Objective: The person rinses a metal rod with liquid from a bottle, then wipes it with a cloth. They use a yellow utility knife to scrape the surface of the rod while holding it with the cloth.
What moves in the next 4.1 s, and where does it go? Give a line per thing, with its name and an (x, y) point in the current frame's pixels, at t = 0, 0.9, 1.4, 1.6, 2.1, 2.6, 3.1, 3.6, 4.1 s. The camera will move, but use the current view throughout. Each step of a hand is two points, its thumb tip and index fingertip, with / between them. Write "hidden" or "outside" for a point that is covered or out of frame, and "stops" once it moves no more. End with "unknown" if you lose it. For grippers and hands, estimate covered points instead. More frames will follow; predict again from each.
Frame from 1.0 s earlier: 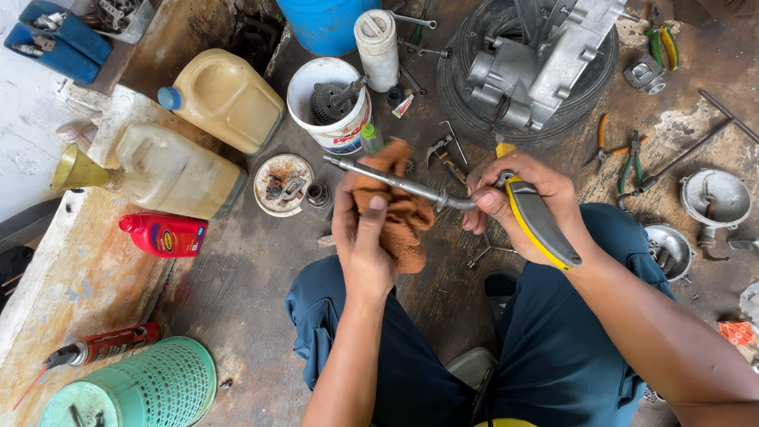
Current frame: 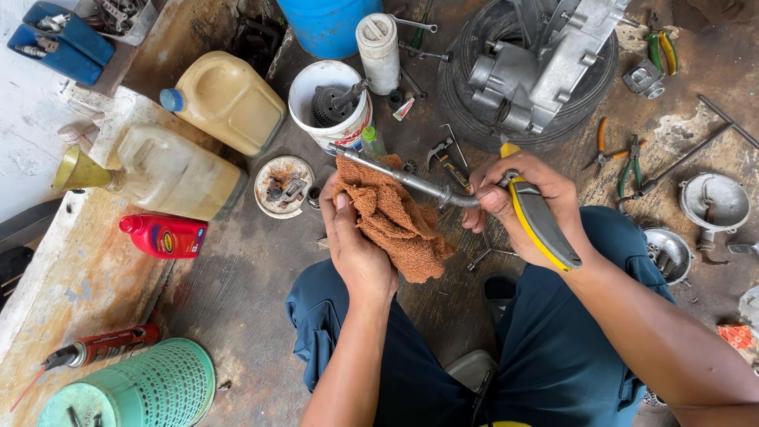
metal rod with bent lever end: (403, 178) (394, 194) (392, 214) (385, 204) (396, 188) (388, 190) (422, 212) (445, 218) (442, 220)
orange cloth: (394, 221) (423, 233) (411, 241) (410, 239) (415, 237) (415, 244) (434, 255) stops
yellow and gray utility knife: (537, 216) (524, 224) (563, 202) (521, 227) (490, 239) (482, 246) (574, 226) (552, 214) (551, 230)
left hand: (336, 196)/(336, 170) (412, 202)/(413, 172) (378, 196)/(399, 200) (371, 190)/(394, 196) (406, 201)/(406, 184) (402, 203)/(413, 183) (434, 239)/(445, 206) (451, 257)/(448, 230) (447, 254)/(447, 232)
right hand: (487, 189)/(488, 191) (475, 200)/(474, 202) (521, 163)/(501, 143) (467, 217)/(459, 186) (445, 210)/(447, 201) (440, 224)/(437, 214) (531, 199)/(497, 175) (501, 212)/(486, 202) (494, 223)/(489, 215)

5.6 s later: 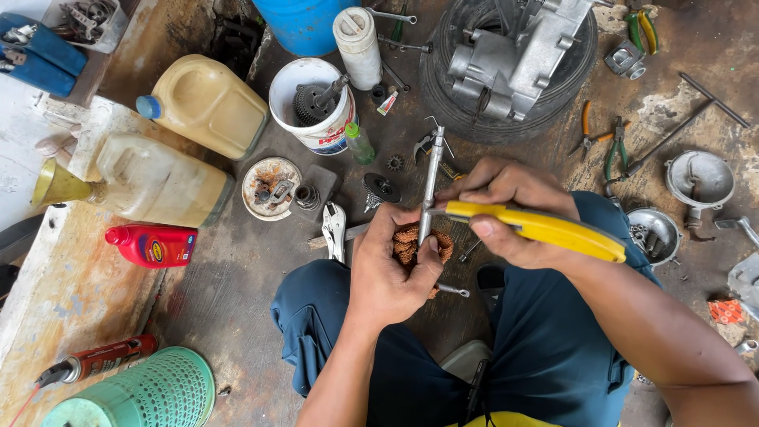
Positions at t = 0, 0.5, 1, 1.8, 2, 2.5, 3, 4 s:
metal rod with bent lever end: (427, 211) (427, 211) (427, 212) (480, 140) (631, 142) (657, 224) (655, 244) (464, 41)
orange cloth: (417, 247) (417, 247) (418, 248) (467, 204) (573, 175) (578, 174) (597, 285) (503, 99)
yellow and gray utility knife: (537, 227) (537, 229) (540, 228) outside outside (536, 286) (534, 304) (534, 304)
flat metal file with yellow handle: hidden hidden hidden (636, 315) (636, 315) (636, 315) (638, 298) (637, 63)
left hand: (430, 245)/(427, 223) (428, 246)/(427, 225) (431, 248)/(430, 226) (483, 160)/(464, 188) (624, 154)/(588, 158) (645, 234)/(640, 220) (656, 258)/(643, 250) (478, 51)/(491, 45)
right hand: (480, 221)/(478, 209) (482, 220)/(482, 210) (484, 220)/(486, 207) (724, 130)/outside (740, 188)/outside (527, 307)/(552, 301) (577, 310)/(598, 316) (510, 111)/(546, 90)

